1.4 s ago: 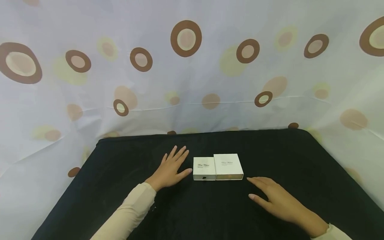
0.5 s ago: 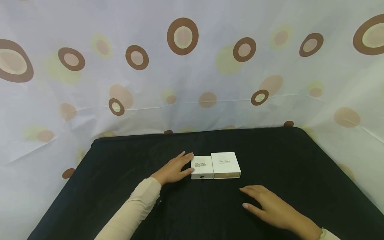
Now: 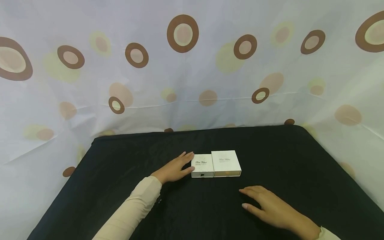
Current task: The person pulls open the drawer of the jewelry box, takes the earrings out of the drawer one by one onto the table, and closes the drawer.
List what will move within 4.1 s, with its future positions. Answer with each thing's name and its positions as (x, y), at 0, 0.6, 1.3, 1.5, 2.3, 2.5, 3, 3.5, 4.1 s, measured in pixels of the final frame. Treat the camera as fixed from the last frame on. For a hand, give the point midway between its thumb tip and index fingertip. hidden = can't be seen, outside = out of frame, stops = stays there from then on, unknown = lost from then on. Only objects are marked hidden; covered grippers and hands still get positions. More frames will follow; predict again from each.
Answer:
right hand: (242, 194) (239, 195) (218, 183) (213, 178) (208, 176) (207, 176) stops

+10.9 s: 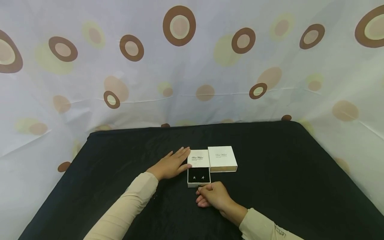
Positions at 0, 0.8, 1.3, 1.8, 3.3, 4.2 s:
right hand: (201, 189) (201, 190) (199, 192) (199, 177) stops

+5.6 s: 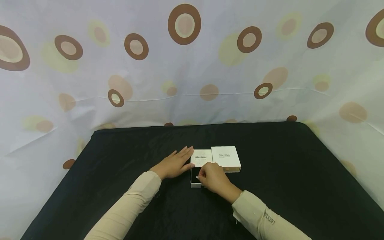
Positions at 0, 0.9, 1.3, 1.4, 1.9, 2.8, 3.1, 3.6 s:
small silver earring: (197, 177) (198, 175) (197, 175) (197, 177) (196, 186) (195, 196) stops
right hand: (204, 176) (204, 174) (204, 175) (203, 176) (203, 185) (201, 194) stops

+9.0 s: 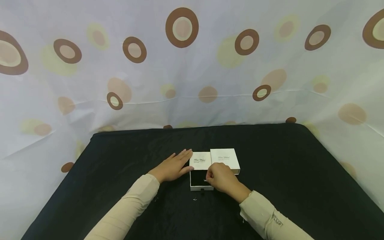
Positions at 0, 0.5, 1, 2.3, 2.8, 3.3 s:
small silver earring: (205, 181) (205, 181) (205, 180) (204, 178) (204, 181) (205, 194)
right hand: (211, 178) (211, 178) (211, 178) (211, 177) (211, 179) (211, 190)

